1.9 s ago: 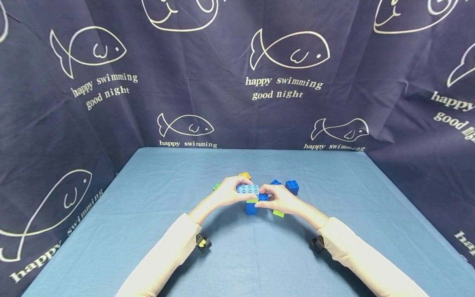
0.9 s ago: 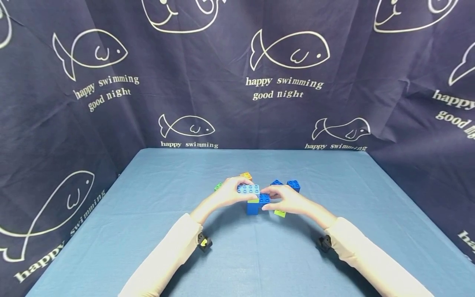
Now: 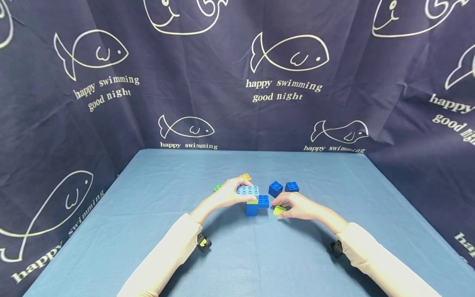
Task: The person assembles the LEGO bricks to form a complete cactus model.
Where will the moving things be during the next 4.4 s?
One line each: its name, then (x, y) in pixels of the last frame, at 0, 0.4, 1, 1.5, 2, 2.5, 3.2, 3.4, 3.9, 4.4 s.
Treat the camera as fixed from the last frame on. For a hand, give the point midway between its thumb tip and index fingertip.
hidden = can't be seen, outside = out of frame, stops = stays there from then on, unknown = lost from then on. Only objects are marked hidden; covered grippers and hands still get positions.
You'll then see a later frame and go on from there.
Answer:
lime green flat LEGO piece: (280, 210) (280, 211) (281, 209) (279, 209) (280, 208) (279, 201) (277, 197) (274, 198) (272, 196) (270, 197)
right hand: (279, 211) (281, 213) (285, 211) (283, 210) (283, 211) (282, 203) (279, 198) (278, 199) (276, 198) (273, 199)

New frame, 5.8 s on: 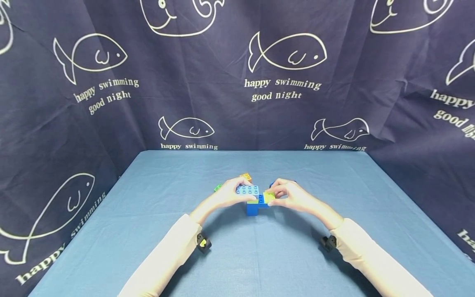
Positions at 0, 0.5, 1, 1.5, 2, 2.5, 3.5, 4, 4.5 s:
right hand: (272, 200) (271, 200) (271, 200) (271, 199) (278, 194) (285, 187) (294, 185) (296, 187) (296, 190)

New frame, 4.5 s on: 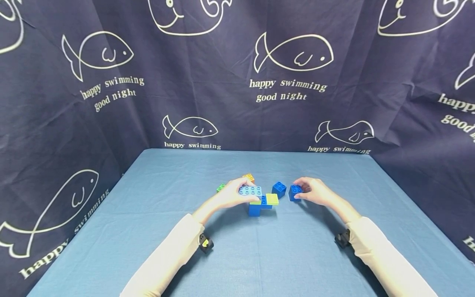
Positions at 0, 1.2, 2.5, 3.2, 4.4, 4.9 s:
dark blue square LEGO brick: (295, 193) (291, 188) (280, 192) stops
right hand: (299, 192) (294, 187) (284, 192) stops

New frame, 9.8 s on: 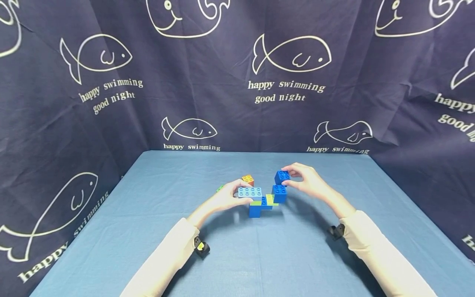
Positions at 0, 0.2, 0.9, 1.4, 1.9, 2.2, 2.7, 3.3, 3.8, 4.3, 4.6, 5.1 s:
dark blue square LEGO brick: (282, 177) (280, 176) (271, 174) (262, 180) (259, 184) stops
right hand: (287, 178) (285, 176) (276, 173) (268, 179) (262, 184) (262, 184) stops

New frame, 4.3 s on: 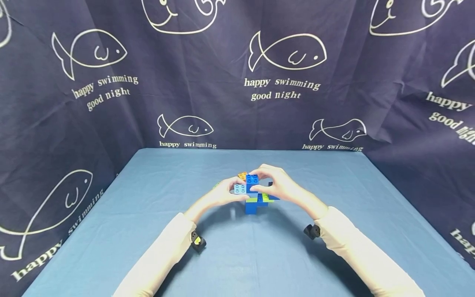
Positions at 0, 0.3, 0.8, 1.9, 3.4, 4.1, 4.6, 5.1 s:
right hand: (255, 184) (256, 184) (255, 184) (256, 183) (259, 170) (253, 172) (249, 175) (250, 176)

